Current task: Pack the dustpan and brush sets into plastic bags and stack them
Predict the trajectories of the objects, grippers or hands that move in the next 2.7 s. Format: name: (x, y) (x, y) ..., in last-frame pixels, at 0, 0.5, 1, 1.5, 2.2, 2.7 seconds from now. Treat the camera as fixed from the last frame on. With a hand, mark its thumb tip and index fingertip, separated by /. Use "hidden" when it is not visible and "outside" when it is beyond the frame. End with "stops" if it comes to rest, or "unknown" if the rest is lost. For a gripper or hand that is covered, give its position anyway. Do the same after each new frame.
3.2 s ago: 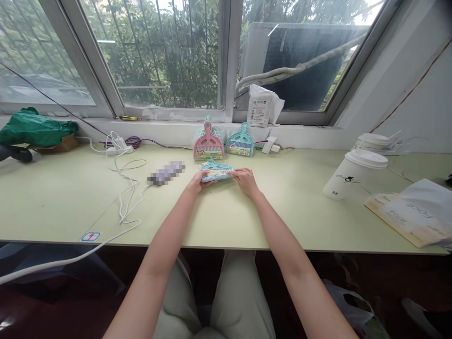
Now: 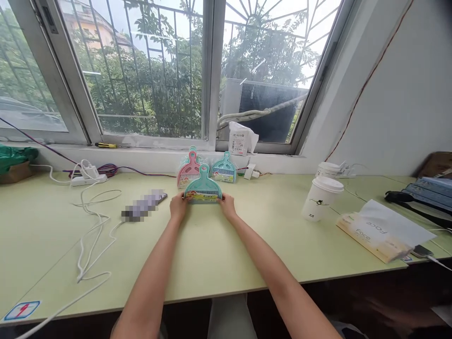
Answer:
bagged teal dustpan and brush set: (203, 187) (193, 173) (195, 168) (196, 170) stops
teal dustpan: (224, 169) (224, 169) (224, 169) (224, 169) (228, 173) (217, 190)
teal brush with blue bristles: (224, 171) (224, 171) (224, 171) (224, 171) (227, 175) (216, 192)
colorful label card: (224, 177) (224, 177) (224, 177) (224, 177) (225, 182) (216, 202)
clear plastic bag: (225, 168) (225, 168) (225, 168) (225, 168) (228, 171) (217, 186)
left hand: (190, 197)/(189, 194) (178, 189)/(171, 183) (188, 177)/(175, 171) (199, 185)/(197, 190) (199, 185)/(198, 188) unknown
right hand: (218, 197)/(216, 200) (207, 187)/(210, 182) (203, 182)/(212, 180) (226, 177)/(232, 176) (235, 181)/(238, 180) (230, 197)/(232, 192)

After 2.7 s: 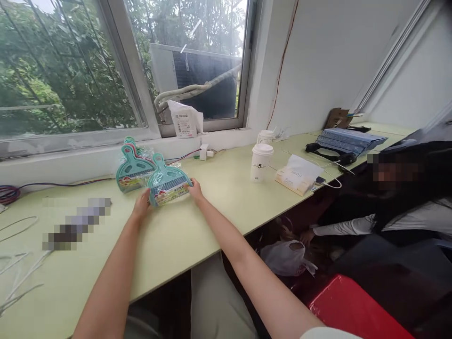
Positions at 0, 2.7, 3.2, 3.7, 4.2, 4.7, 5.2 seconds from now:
teal dustpan: (168, 183) (140, 190) (168, 198) (155, 203) (158, 209) (189, 203) (183, 204)
teal brush with blue bristles: (169, 185) (148, 191) (175, 193) (190, 197) (196, 201) (189, 203) (182, 204)
colorful label card: (171, 194) (206, 182) stops
clear plastic bag: (167, 179) (3, 272) stops
right hand: (184, 185)/(185, 180) (198, 179)/(191, 183) (174, 183)/(175, 185) (190, 183)/(192, 185) (191, 195)/(197, 189) (177, 201)/(179, 199) (171, 204)/(171, 202)

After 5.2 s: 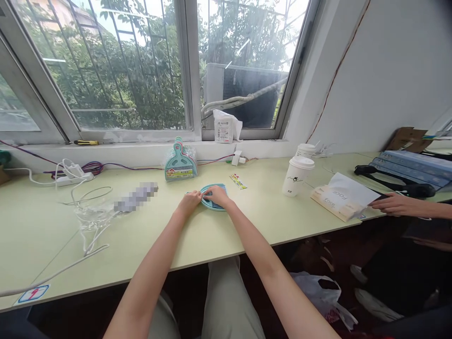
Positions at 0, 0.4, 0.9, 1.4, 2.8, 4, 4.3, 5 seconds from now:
teal dustpan: (213, 200) (214, 197) (195, 189) (186, 187) (188, 188) (196, 184) (193, 182) (196, 184)
teal brush with blue bristles: (213, 200) (210, 198) (195, 189) (187, 187) (189, 188) (196, 184) stops
colorful label card: (238, 182) (238, 182) (236, 179) (221, 199) (217, 183) (216, 172) (223, 176) (208, 185)
left hand: (198, 198)/(202, 199) (197, 189)/(197, 180) (193, 190)/(187, 188) (184, 189)/(180, 185) (187, 190)/(181, 185) (194, 188)/(187, 181) (193, 190)/(185, 180) (188, 184)/(187, 182)
right hand: (204, 197)/(203, 196) (204, 190)/(206, 188) (231, 184)/(234, 178) (218, 192)/(218, 192) (221, 179)/(222, 180) (225, 174)/(222, 171) (223, 176)/(222, 177) (211, 180)/(210, 181)

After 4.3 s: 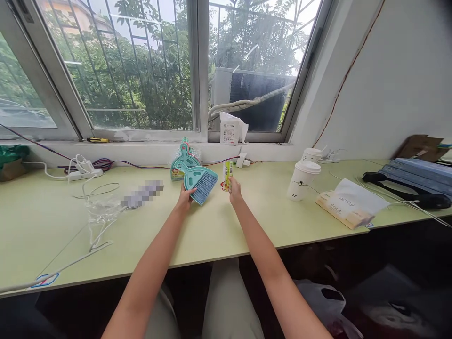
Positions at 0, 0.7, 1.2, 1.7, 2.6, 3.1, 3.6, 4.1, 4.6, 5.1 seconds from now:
teal dustpan: (198, 182) (201, 184) (204, 186) (203, 184) (203, 184) (206, 183) (217, 179) (207, 191) (199, 192) (201, 181)
teal brush with blue bristles: (200, 183) (201, 185) (203, 184) (203, 183) (204, 182) (206, 182) (217, 177) (207, 188) (200, 189) (201, 180)
colorful label card: (228, 177) (213, 185) (208, 190) (210, 189) (211, 185) (213, 183) (222, 181) (215, 188) (208, 189) (206, 185)
clear plastic bag: (103, 211) (103, 211) (103, 211) (103, 211) (103, 211) (139, 197) (181, 178) (176, 197) (171, 179) (186, 173)
left hand: (198, 189)/(190, 180) (193, 184)/(192, 182) (198, 184)/(196, 184) (204, 192)/(196, 182) (184, 180)/(186, 180) (169, 193)/(173, 184) (180, 195)/(190, 187) (184, 194)/(181, 192) (178, 185)/(180, 186) (192, 182)/(193, 179)
right hand: (228, 177)/(226, 178) (216, 181)/(215, 182) (209, 188)/(210, 187) (213, 186)/(215, 186) (213, 186)/(213, 183) (215, 186)/(216, 183) (224, 183)/(225, 181) (218, 189)/(218, 186) (212, 191)/(211, 188) (208, 187)/(211, 184)

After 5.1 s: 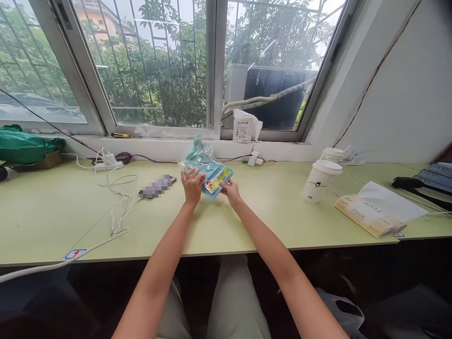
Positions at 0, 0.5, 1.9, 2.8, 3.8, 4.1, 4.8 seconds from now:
teal dustpan: (213, 176) (215, 173) (219, 169) (222, 171) (225, 169) (227, 168) (216, 173)
teal brush with blue bristles: (213, 175) (215, 172) (219, 169) (222, 171) (225, 168) (227, 167) (216, 172)
colorful label card: (218, 180) (219, 177) (223, 177) (225, 181) (227, 177) (228, 176) (218, 178)
clear plastic bag: (200, 166) (206, 164) (215, 162) (222, 166) (225, 166) (228, 166) (217, 172)
left hand: (204, 176)/(205, 173) (203, 171)/(205, 171) (213, 178)/(208, 173) (216, 179)/(211, 173) (216, 176)/(217, 174) (223, 183)/(225, 180) (210, 183)/(207, 177)
right hand: (220, 182)/(222, 180) (220, 179)/(223, 178) (226, 177)/(228, 176) (236, 174)/(235, 175) (232, 176)/(234, 174) (234, 176)/(236, 173) (229, 180)/(227, 182)

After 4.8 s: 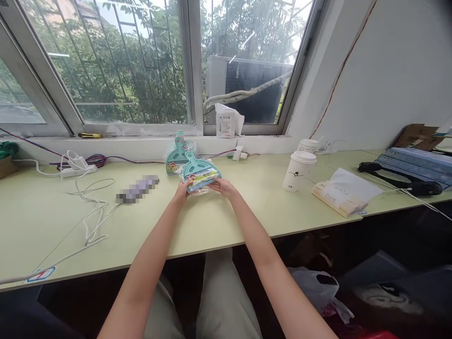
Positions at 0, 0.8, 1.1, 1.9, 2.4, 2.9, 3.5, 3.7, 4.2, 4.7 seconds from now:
teal dustpan: (199, 172) (194, 179) (199, 180) (203, 178) (209, 171) (204, 169) (202, 174) (197, 173) (181, 163) (181, 159)
teal brush with blue bristles: (199, 171) (194, 177) (199, 178) (203, 178) (209, 170) (204, 169) (202, 175) (197, 175) (181, 164) (181, 161)
colorful label card: (202, 178) (196, 181) (201, 183) (205, 185) (210, 178) (204, 177) (202, 183) (197, 182) (182, 171) (182, 170)
clear plastic bag: (199, 172) (194, 178) (198, 179) (202, 178) (209, 170) (204, 168) (202, 172) (197, 172) (181, 161) (181, 158)
left hand: (194, 183)/(191, 177) (187, 185)/(187, 181) (192, 186)/(193, 184) (201, 193)/(198, 184) (202, 186)/(201, 180) (192, 183)/(181, 171) (186, 186)/(188, 181) (183, 184)/(185, 181) (168, 176)/(161, 169) (171, 171)/(166, 168)
right hand: (213, 178)/(212, 181) (214, 183)/(208, 178) (214, 178)/(215, 178) (217, 181)/(221, 174) (222, 181)/(226, 177) (217, 182)/(223, 178) (216, 183)/(219, 179) (213, 182)/(215, 178) (195, 171)/(198, 160) (192, 168)/(200, 157)

